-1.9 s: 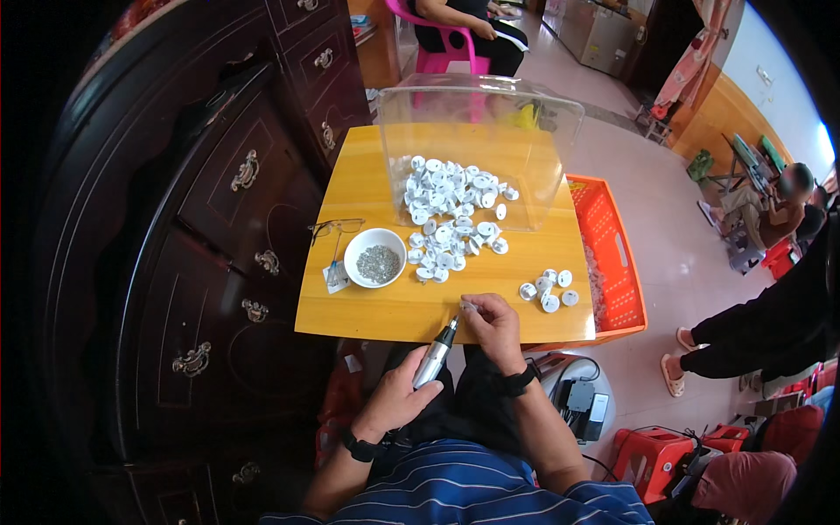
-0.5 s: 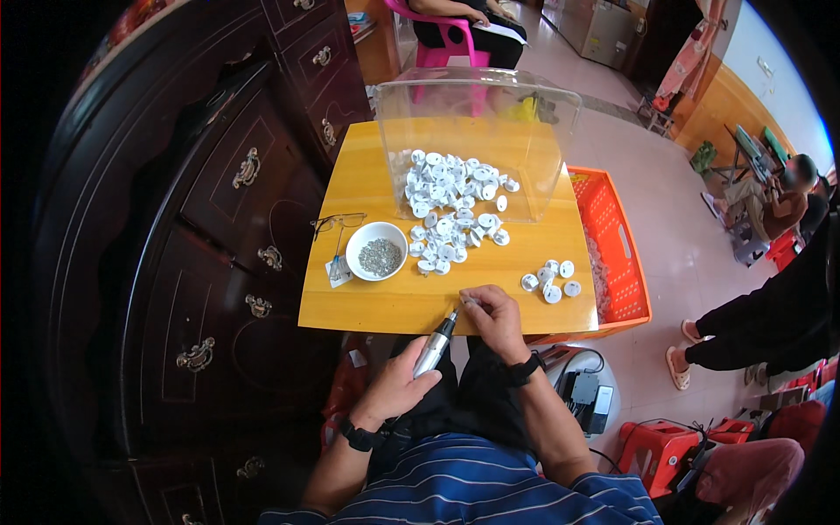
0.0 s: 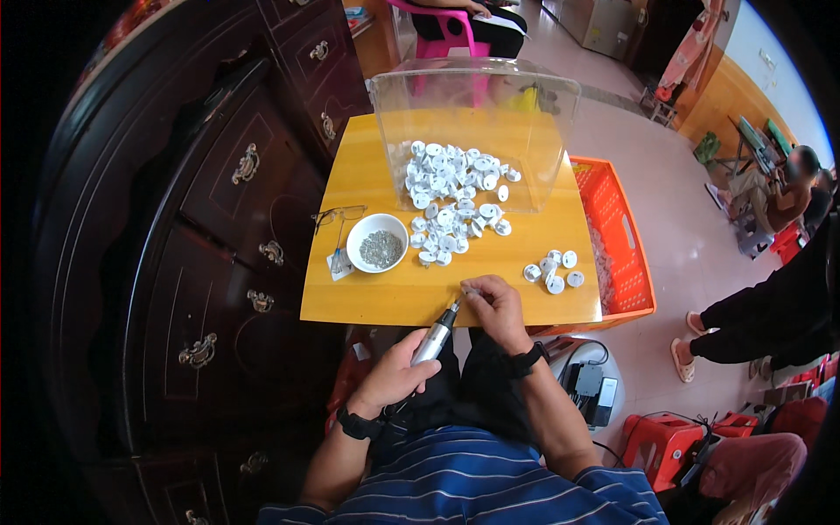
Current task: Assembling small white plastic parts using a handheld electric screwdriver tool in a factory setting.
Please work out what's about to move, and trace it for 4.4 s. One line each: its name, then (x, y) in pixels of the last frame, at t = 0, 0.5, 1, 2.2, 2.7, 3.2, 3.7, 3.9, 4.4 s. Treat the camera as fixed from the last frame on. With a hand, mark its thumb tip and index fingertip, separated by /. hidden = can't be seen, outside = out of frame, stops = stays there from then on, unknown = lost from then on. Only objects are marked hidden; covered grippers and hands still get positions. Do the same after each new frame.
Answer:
silver and black electric screwdriver: (434, 340) (434, 336) (433, 347) (397, 367) (394, 370) (391, 372) (398, 371) (402, 368) (408, 364)
round white plastic part: (469, 290) (467, 288) (504, 276) hidden hidden hidden hidden hidden hidden
tiny metal screw: hidden hidden hidden hidden hidden hidden (399, 239) (418, 285) (430, 305)
left hand: (437, 365)/(438, 336) (435, 358)/(440, 338) (431, 373)/(438, 346) (406, 394)/(404, 363) (403, 400)/(401, 366) (399, 401)/(396, 367) (407, 401)/(405, 366) (411, 400)/(408, 363) (416, 394)/(413, 359)
right hand: (470, 294)/(466, 283) (467, 293)/(463, 282) (499, 279)/(498, 271) (379, 248)/(385, 244) (373, 252)/(379, 245) (369, 244)/(376, 241) (404, 246)/(401, 242) (425, 282)/(422, 279) (438, 298)/(435, 294)

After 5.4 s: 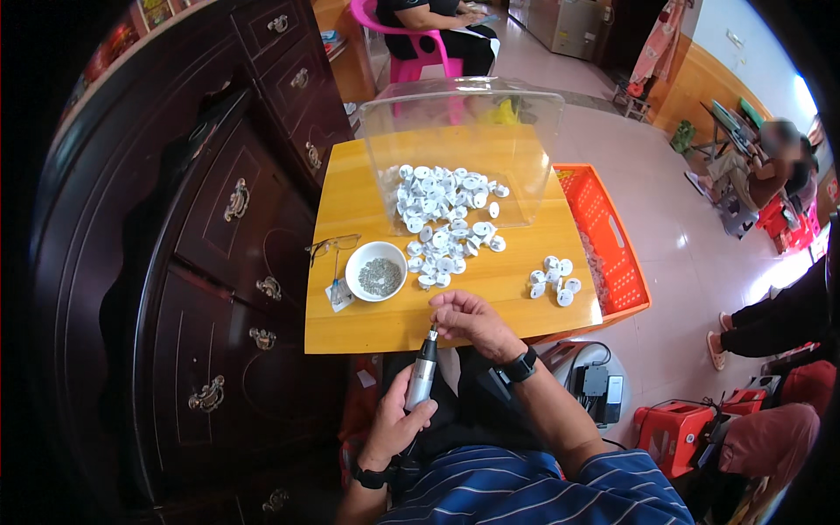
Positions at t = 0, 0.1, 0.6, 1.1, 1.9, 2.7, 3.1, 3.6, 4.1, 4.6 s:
silver and black electric screwdriver: (423, 374) (419, 373) (419, 373) (419, 374) (442, 364) (442, 362) (442, 361) (439, 362) (441, 362) (436, 376)
round white plastic part: hidden hidden (441, 278) (458, 282) (467, 300) (466, 303) (465, 305) (462, 307) (465, 307) hidden
tiny metal screw: (433, 319) (431, 314) (431, 313) (431, 312) (460, 311) hidden hidden hidden hidden hidden
right hand: (440, 315)/(433, 306) (442, 306)/(435, 295) (441, 287)/(439, 276) (466, 283)/(459, 271) (464, 299)/(461, 296) (462, 302)/(460, 299) (461, 305)/(459, 300) (460, 311)/(458, 305) (464, 306)/(462, 303) (509, 264)/(508, 257)

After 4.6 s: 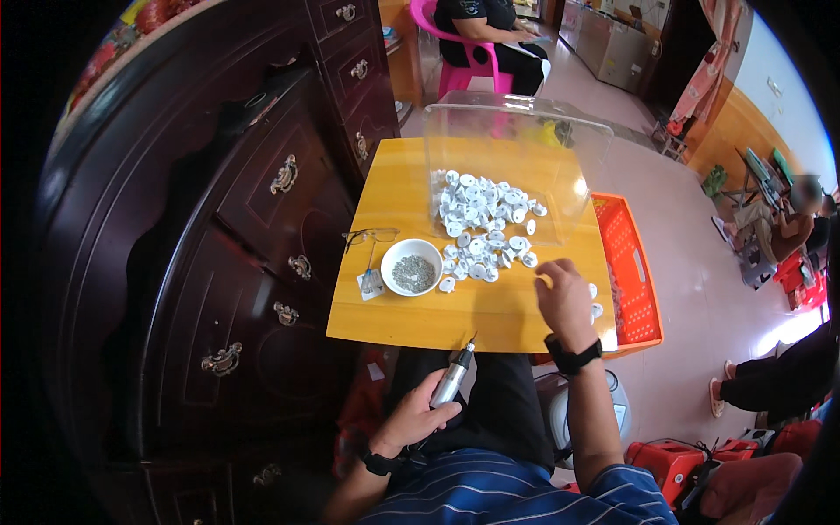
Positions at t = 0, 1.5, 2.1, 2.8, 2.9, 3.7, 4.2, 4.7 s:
silver and black electric screwdriver: (453, 378) (434, 384) (452, 379) (458, 380) stops
round white plastic part: (529, 260) (529, 260) (529, 260) (529, 260) (529, 260) (527, 258) (525, 276) (501, 307)
left hand: (458, 408)/(453, 374) (445, 412)/(436, 377) (457, 411)/(452, 373) (462, 411)/(461, 373) stops
right hand: (539, 281)/(538, 275) (428, 267)/(436, 267) (487, 316)/(483, 315) (489, 321)/(485, 318) (491, 320)/(486, 317) (527, 260)/(528, 253) (535, 276)/(528, 267) (500, 304)/(501, 299)

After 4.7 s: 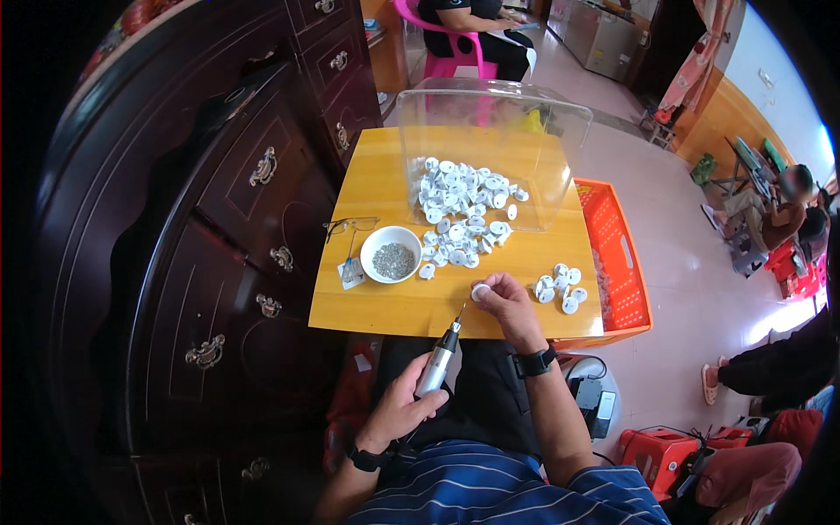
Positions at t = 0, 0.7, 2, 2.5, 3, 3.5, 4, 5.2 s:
silver and black electric screwdriver: (438, 362) (440, 358) (441, 355) (441, 356) (440, 358) (443, 357) (446, 363) (417, 366)
round white plastic part: (482, 293) (473, 301) (471, 306) (470, 306) (469, 310) (470, 310) (520, 301) (532, 297)
left hand: (445, 395)/(441, 356) (449, 388)/(443, 352) (449, 384)/(444, 349) (449, 385)/(442, 351) (445, 383)/(443, 355) (447, 383)/(449, 355) (450, 393)/(450, 360) (427, 395)/(421, 362)
right hand: (481, 290)/(482, 284) (469, 303)/(470, 296) (465, 308)/(461, 300) (464, 309)/(461, 300) (462, 311)/(459, 305) (465, 310)/(462, 303) (514, 301)/(514, 295) (395, 263)/(400, 261)

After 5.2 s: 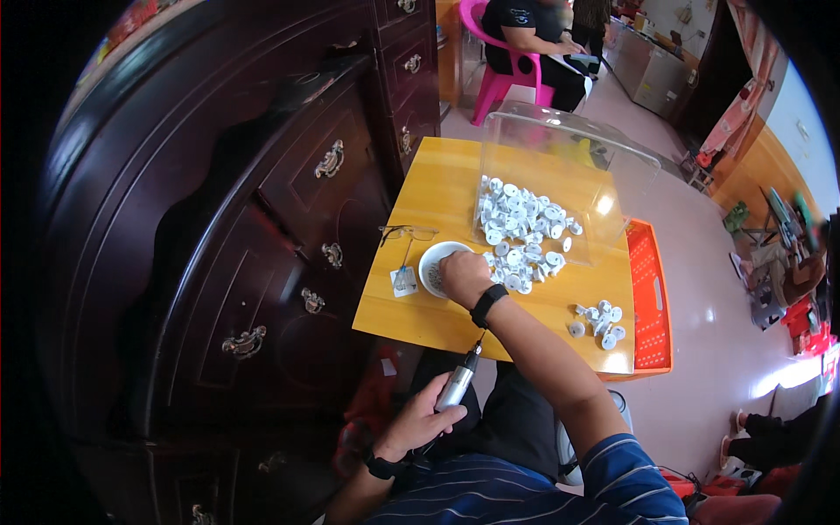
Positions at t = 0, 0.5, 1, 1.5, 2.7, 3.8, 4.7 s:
silver and black electric screwdriver: (458, 382) (457, 374) (470, 367) (482, 369) (474, 362) (488, 365) (488, 362)
round white plastic part: hidden hidden hidden (524, 286) (523, 286) (530, 315) (522, 320)
left hand: (465, 412)/(461, 378) (463, 404)/(459, 372) (473, 399)/(471, 363) (484, 403)/(482, 366) (475, 393)/(472, 354) (490, 396)/(485, 356) (491, 392)/(486, 353)
right hand: (446, 277)/(451, 275) (448, 273)/(453, 267) (519, 308)/(517, 305) (520, 316)/(517, 312) (521, 294)/(524, 280) (525, 316)/(524, 305) (518, 320)/(515, 312)

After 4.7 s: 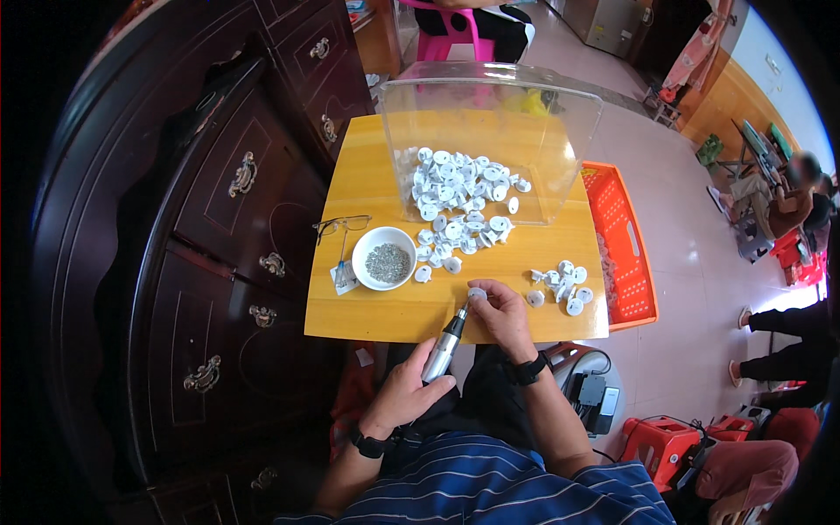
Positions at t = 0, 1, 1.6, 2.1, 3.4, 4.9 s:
silver and black electric screwdriver: (444, 348) (439, 349) (440, 350) (444, 361) (440, 362) (429, 369)
round white plastic part: (476, 295) (472, 298) (470, 300) (500, 297) hidden hidden
small pile of white plastic parts: (566, 285) (566, 285) (566, 285) (566, 285) (608, 248) hidden
left hand: (450, 380)/(441, 338) (446, 377)/(440, 343) (445, 377)/(442, 345) (450, 391)/(449, 357) (442, 393)/(441, 358) (431, 404)/(430, 366)
right hand: (473, 296)/(470, 287) (469, 303)/(466, 289) (468, 306)/(465, 291) (495, 301)/(493, 289) (577, 243)/(573, 234) (400, 247)/(396, 242)

